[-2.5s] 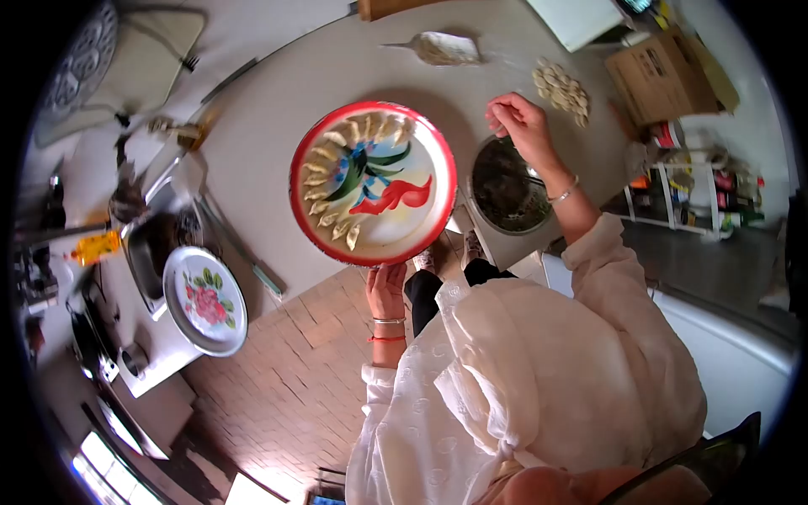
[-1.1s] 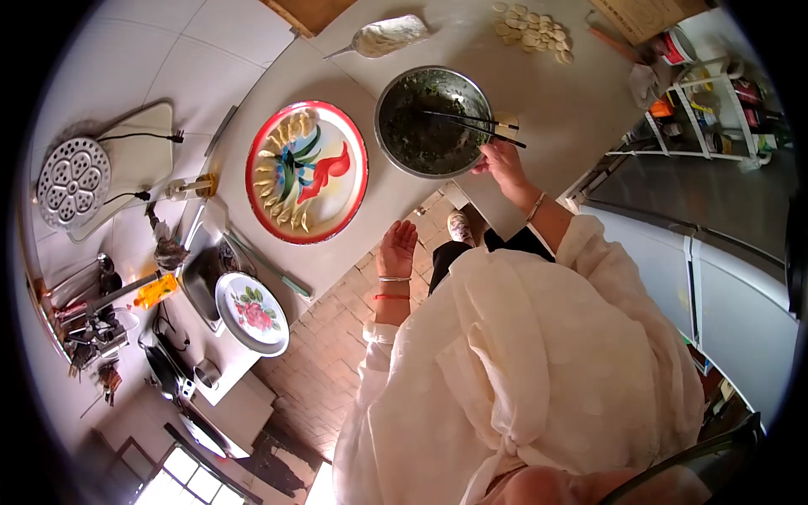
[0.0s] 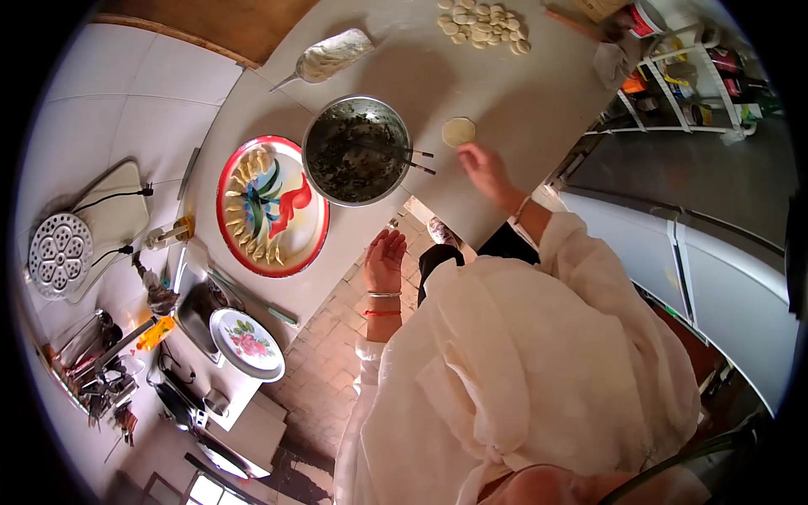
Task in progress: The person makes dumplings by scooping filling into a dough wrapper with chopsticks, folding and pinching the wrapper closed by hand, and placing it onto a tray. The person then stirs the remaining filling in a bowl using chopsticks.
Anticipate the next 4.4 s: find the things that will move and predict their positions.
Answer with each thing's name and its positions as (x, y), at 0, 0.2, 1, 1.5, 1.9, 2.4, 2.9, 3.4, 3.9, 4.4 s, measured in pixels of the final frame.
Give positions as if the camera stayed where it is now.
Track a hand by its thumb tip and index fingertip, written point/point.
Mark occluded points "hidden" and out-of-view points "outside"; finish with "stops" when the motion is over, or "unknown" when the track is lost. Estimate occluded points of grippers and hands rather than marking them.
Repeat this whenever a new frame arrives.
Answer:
steel bowl of green filling: (357, 150) (357, 150) (365, 140) (422, 134) (449, 140) stops
pair of black chopsticks: (398, 154) (398, 154) (398, 154) (398, 154) (398, 154) (398, 154) (398, 154) (458, 108) (459, 104) (456, 137)
round dough wrapper: (458, 131) (458, 131) (460, 133) (505, 152) (508, 190) (507, 213) (474, 209) (380, 222) (383, 184) (394, 190)
left hand: (379, 241)/(385, 230) (364, 220)/(366, 211) (376, 192)/(378, 186) (446, 185)/(445, 176) (488, 187)/(500, 176) (487, 212)/(505, 183) (459, 202)/(472, 183) (362, 221)/(372, 202) (363, 182)/(372, 162) (373, 190)/(376, 170)
right hand: (460, 158)/(460, 151) (468, 126)/(474, 120) (467, 125)/(468, 121) (509, 151)/(508, 146) (528, 177)/(518, 178) (508, 201)/(499, 205) (513, 150)/(508, 145) (469, 88)/(462, 85) (455, 106)/(448, 109) (463, 144)/(458, 145)

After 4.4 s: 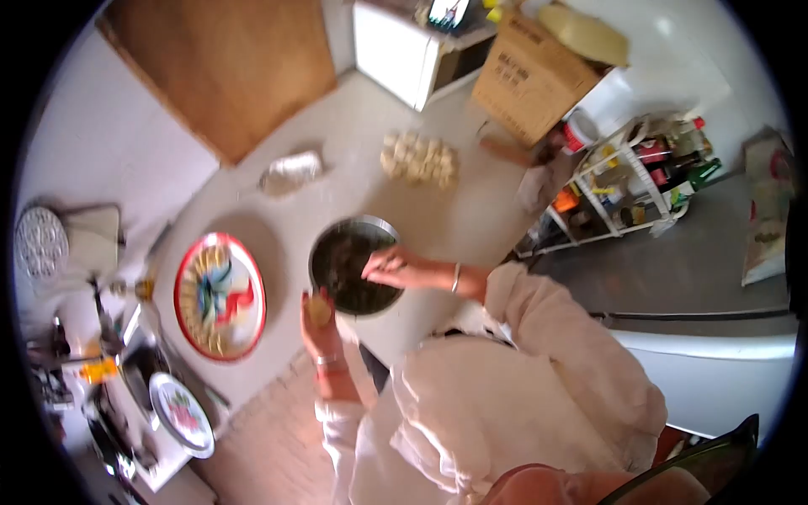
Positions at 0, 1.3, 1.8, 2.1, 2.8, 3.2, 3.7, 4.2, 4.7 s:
pair of black chopsticks: (376, 268) (417, 284) (417, 293) (411, 289) (414, 286) (416, 318) (415, 315) (414, 311) (416, 308)
round dough wrapper: (319, 308) (341, 329) (344, 328) (343, 327) (359, 296) stops
left hand: (301, 306)/(307, 289) (324, 329)/(328, 311) (327, 328)/(328, 310) (326, 328)/(328, 310) (332, 300)/(350, 278) stops
right hand: (372, 277)/(369, 277) (414, 283)/(404, 280) (411, 290)/(401, 288) (416, 278)/(406, 279) (435, 278)/(421, 275) (422, 317)/(412, 314) (426, 314)/(413, 313) (429, 309)/(417, 306) (428, 304)/(416, 303)

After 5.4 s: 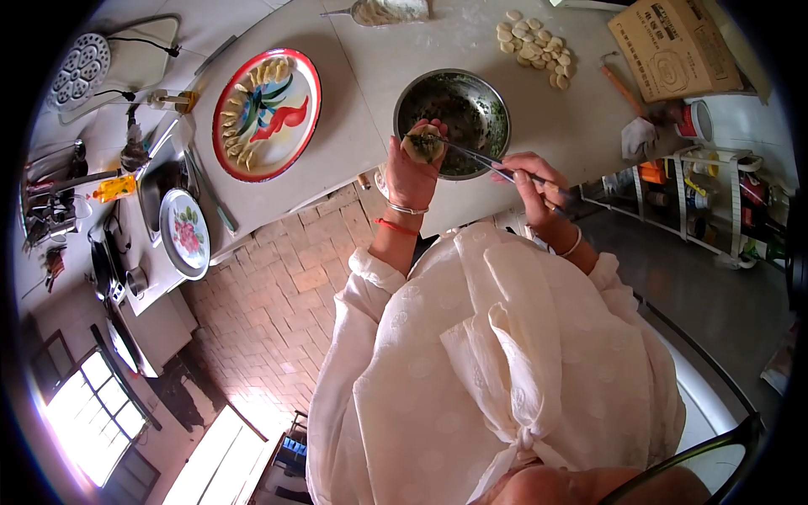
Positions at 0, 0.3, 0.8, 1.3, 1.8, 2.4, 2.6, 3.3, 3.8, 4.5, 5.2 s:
pair of black chopsticks: (495, 165) (507, 162) (512, 145) (497, 168) (480, 152) (479, 164) (477, 183) (502, 158) (503, 154) (485, 148) (479, 148)
round dough wrapper: (423, 144) (426, 145) (421, 158) (397, 168) (401, 169) (415, 138) (418, 134) (426, 131) (389, 159) stops
left hand: (389, 137)/(426, 121) (391, 138)/(430, 124) (385, 148)/(425, 135) (361, 162)/(398, 147) (363, 165)/(402, 148) (376, 131)/(415, 116) (380, 126)/(421, 112) (382, 124)/(428, 106) (351, 156)/(389, 136) stops
right hand: (518, 171)/(506, 166) (536, 150)/(520, 150) (547, 130)/(531, 131) (491, 164)/(483, 159) (491, 144)/(479, 141) (495, 175)/(487, 165) (487, 194)/(475, 185) (529, 161)/(516, 153) (501, 149)/(495, 143) (501, 140)/(491, 137) (488, 140)/(479, 138)

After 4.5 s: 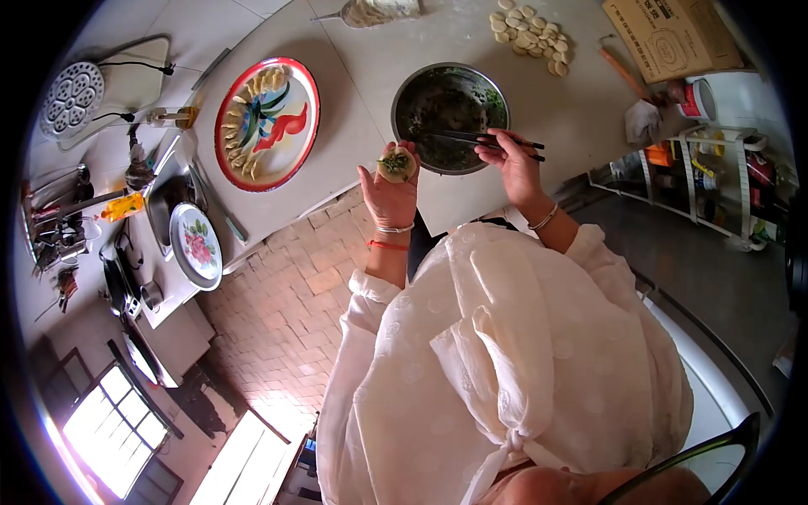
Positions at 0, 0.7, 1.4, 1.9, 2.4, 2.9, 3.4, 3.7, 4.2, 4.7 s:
pair of black chopsticks: (487, 143) (481, 143) (489, 163) (499, 144) (499, 145) (487, 155) (495, 158) stops
round dough wrapper: (396, 164) (395, 164) (419, 135) (422, 133) (422, 135) (419, 145) (445, 139) (465, 144) (453, 133) (442, 136)
left hand: (356, 166)/(393, 143) (354, 166)/(391, 143) (375, 131)/(419, 111) (377, 133)/(422, 110) (377, 134)/(421, 112) (370, 144)/(419, 117) (396, 130)/(449, 110) (417, 124)/(460, 104) (406, 121)/(448, 101) (395, 125)/(442, 102)
right hand: (503, 134)/(492, 131) (489, 134)/(480, 134) (505, 167)/(494, 161) (535, 138)/(518, 135) (530, 137)/(513, 133) (489, 157)/(483, 147) (498, 127)/(487, 116) (445, 125)/(448, 108) (457, 108)/(458, 108) (440, 117)/(445, 116)

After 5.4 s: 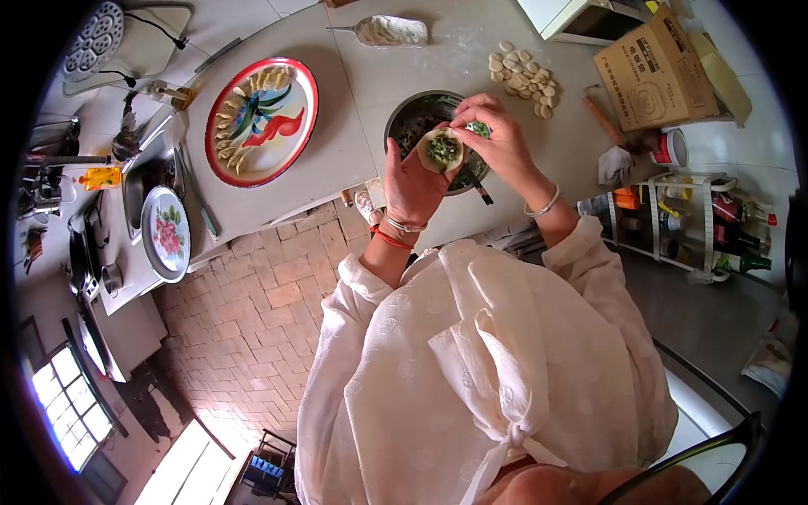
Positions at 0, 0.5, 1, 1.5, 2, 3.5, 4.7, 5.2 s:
pair of black chopsticks: (477, 186) (477, 186) (477, 186) (477, 186) (477, 186) (477, 186) (477, 186) (466, 155)
round dough wrapper: (441, 150) (445, 157) (446, 156) (423, 144) (425, 139) (408, 137) (413, 151) (433, 152)
left hand: (388, 136)/(445, 124) (393, 138)/(447, 131) (397, 136)/(453, 131) (372, 135)/(426, 119) (371, 131)/(425, 112) (356, 134)/(409, 112) (366, 144)/(416, 126) (387, 141)/(438, 129)
right hand: (459, 132)/(456, 126) (452, 140)/(446, 133) (449, 127)/(447, 127) (464, 117)/(461, 113) (447, 161)/(445, 154) (461, 137)/(455, 136) (515, 182)/(503, 166) (473, 189)/(473, 175)

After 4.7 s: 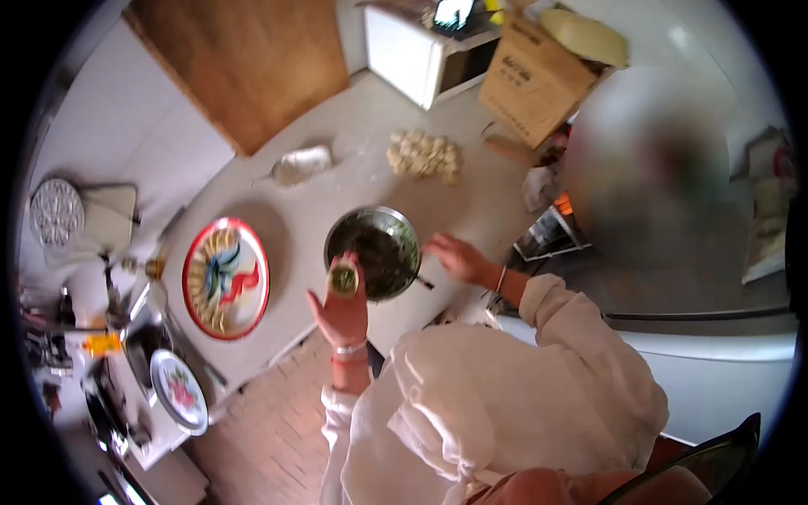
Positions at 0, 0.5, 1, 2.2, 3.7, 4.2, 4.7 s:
pair of black chopsticks: (410, 274) (395, 258) (403, 260) (403, 228) (399, 237) (418, 231) (400, 232)
round dough wrapper: (343, 279) (357, 275) (357, 278) hidden (338, 241) (336, 256) (350, 261)
right hand: (446, 259)/(428, 252) (411, 284)/(405, 273) (422, 280)/(416, 268) (388, 234)/(387, 230) (431, 226)/(417, 225) (419, 220)/(409, 226) (411, 236)/(413, 237)

